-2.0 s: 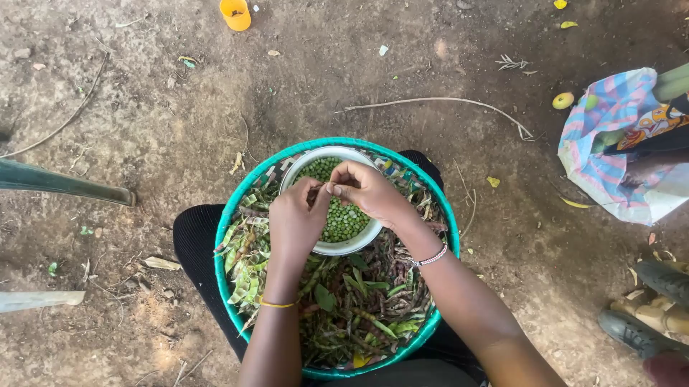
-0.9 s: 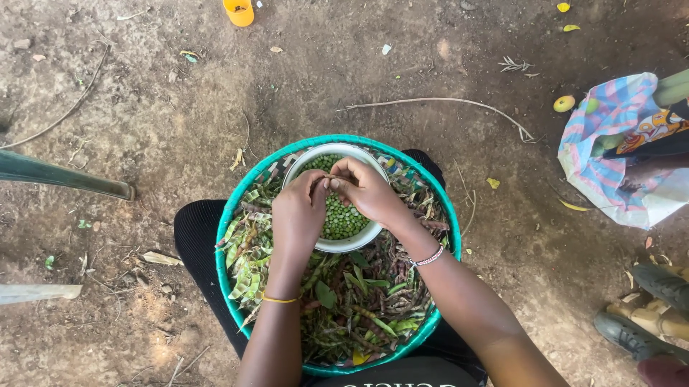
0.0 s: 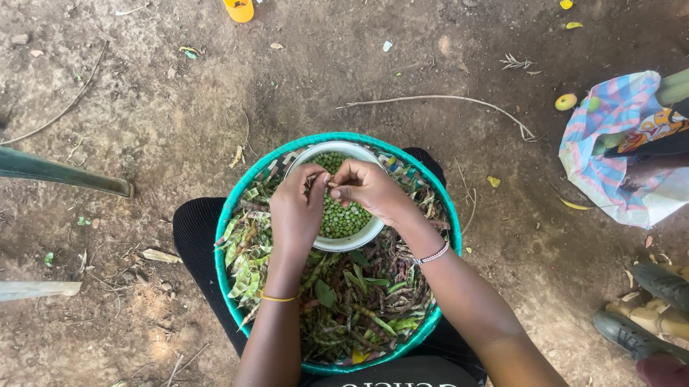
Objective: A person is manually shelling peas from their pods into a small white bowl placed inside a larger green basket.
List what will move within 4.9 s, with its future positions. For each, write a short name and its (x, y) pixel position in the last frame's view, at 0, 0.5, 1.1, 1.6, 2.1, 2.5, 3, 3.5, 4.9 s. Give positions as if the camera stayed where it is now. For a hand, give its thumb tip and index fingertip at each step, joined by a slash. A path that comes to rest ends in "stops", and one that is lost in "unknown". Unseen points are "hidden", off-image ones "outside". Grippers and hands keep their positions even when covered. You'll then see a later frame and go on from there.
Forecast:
brownish pea pod: (329, 182) (329, 174) (328, 169) (336, 172) (341, 171) (342, 173) (341, 169) (341, 170) (354, 165)
left hand: (325, 174)/(323, 173) (317, 173)/(318, 168) (317, 173)/(318, 161) (331, 178)/(334, 164) (331, 176)/(337, 170) (338, 178)/(337, 166) (328, 175)/(339, 172) (341, 182)/(344, 181) (318, 174)/(330, 163)
right hand: (329, 192)/(332, 186) (335, 172)/(329, 172) (337, 176)/(332, 164) (341, 168)/(340, 165) (347, 167)/(345, 168) (346, 166)/(343, 167) (349, 164)/(349, 163) (348, 162)/(348, 162) (362, 156)/(363, 157)

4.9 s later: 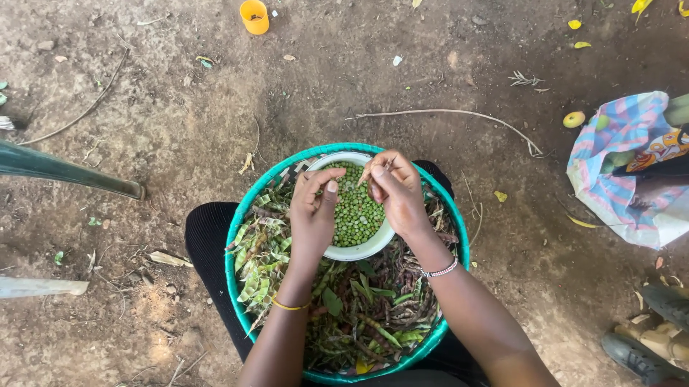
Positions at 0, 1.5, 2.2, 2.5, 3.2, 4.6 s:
brownish pea pod: (365, 175) (350, 184) (347, 182) (350, 185) (345, 185) hidden
left hand: (330, 183)/(342, 172) (352, 179)/(347, 172) (344, 182)/(344, 177) (349, 185)/(352, 180) (341, 186)/(348, 183) (364, 324)/(378, 317)
right hand: (374, 166)/(374, 167) (355, 183)/(344, 166) (352, 181)/(348, 187) (356, 179)/(351, 192) (351, 188)/(349, 185) (391, 167)/(386, 163)

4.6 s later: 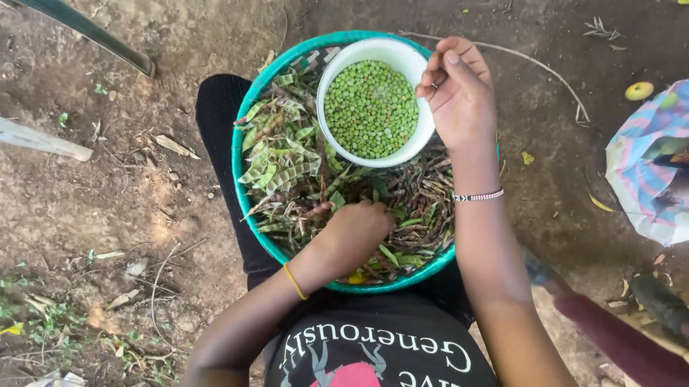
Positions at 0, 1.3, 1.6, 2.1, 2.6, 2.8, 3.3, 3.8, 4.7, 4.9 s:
small green pea pod: hidden (372, 196) (389, 174) (410, 203) (397, 163) (399, 160) hidden hidden hidden hidden
reddish pea pod: hidden hidden hidden (385, 223) (360, 180) (339, 169) (345, 53) (403, 92) (404, 103) (396, 108)
left hand: (366, 234)/(382, 231) (358, 201)/(376, 220) (359, 213)/(383, 206) (375, 273)/(388, 260) (347, 188)/(350, 189) (328, 181)/(334, 180) (346, 80)/(349, 65) (397, 97)/(407, 94) (392, 100)/(404, 122) (398, 110)/(397, 124)
right hand: (448, 56)/(442, 50) (374, 181)/(367, 176) (389, 159)/(382, 157) (388, 208)/(375, 216) (381, 130)/(337, 140) (377, 127)/(339, 133) (382, 231)/(337, 222) (411, 80)/(405, 88) (416, 84)/(407, 92) (415, 87)/(405, 95)

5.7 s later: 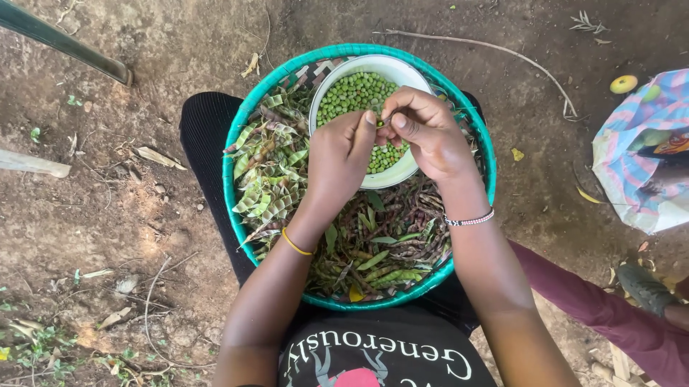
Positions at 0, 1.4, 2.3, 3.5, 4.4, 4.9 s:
reddish pea pod: (381, 124) (380, 121) (380, 109) hidden hidden hidden
left hand: (369, 111)/(386, 134) (365, 116)/(370, 109) (359, 112)/(375, 108) (315, 270)/(312, 242) (365, 242)/(372, 245) (390, 255)/(396, 215)
right hand: (390, 116)/(382, 114) (378, 116)/(388, 112) (384, 109)/(382, 98) (437, 85)/(417, 86) (465, 66)/(435, 75) (463, 67)/(432, 76)

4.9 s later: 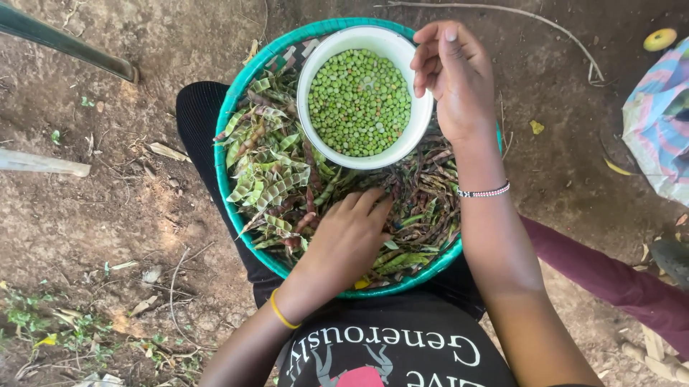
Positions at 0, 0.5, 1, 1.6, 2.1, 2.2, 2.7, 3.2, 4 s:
left hand: (388, 238)/(391, 197) (437, 243)/(425, 177) (374, 289)/(354, 279) (344, 197)/(353, 207) (320, 214)/(336, 216) (326, 219)/(358, 195) (350, 253)/(349, 243) (352, 261)/(346, 236) (350, 250)/(334, 233)
right hand: (448, 29)/(419, 43) (445, 31)/(416, 43) (439, 33)/(415, 46) (445, 33)/(417, 46) (450, 33)/(421, 48) (457, 31)/(425, 43) (394, 203)/(385, 210) (373, 223)/(347, 203) (338, 213)/(358, 199)

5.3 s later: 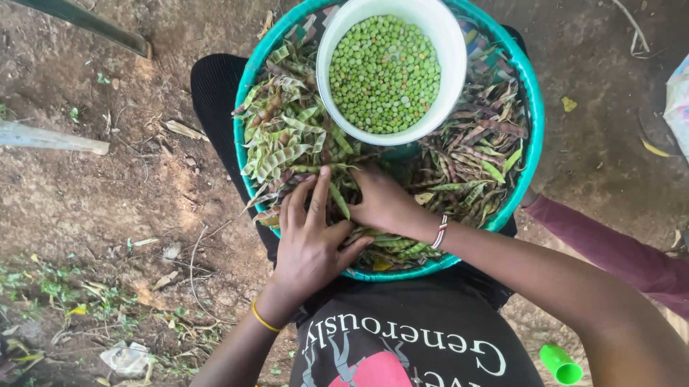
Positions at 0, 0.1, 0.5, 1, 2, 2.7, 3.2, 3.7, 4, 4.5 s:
handful of green pea pods: hidden hidden hidden hidden (467, 181) (459, 174) (454, 169) (454, 181) (470, 175) (475, 164)
left hand: (372, 234)/(347, 225) (375, 236)/(348, 226) (375, 258)/(340, 228) (372, 248)/(346, 223) (401, 223)/(401, 222) (344, 184)/(347, 164) (360, 194)/(379, 188) (358, 207)/(357, 201) (360, 203)/(360, 199) (359, 206)/(373, 191)
right hand: (323, 206)/(337, 172) (322, 214)/(336, 179) (366, 213)/(366, 193) (408, 208)/(403, 178) (471, 179)/(456, 168) (412, 174)/(404, 173) (442, 177)/(441, 173) (446, 185)/(442, 200) (471, 173)/(459, 200) (480, 152)/(448, 157)

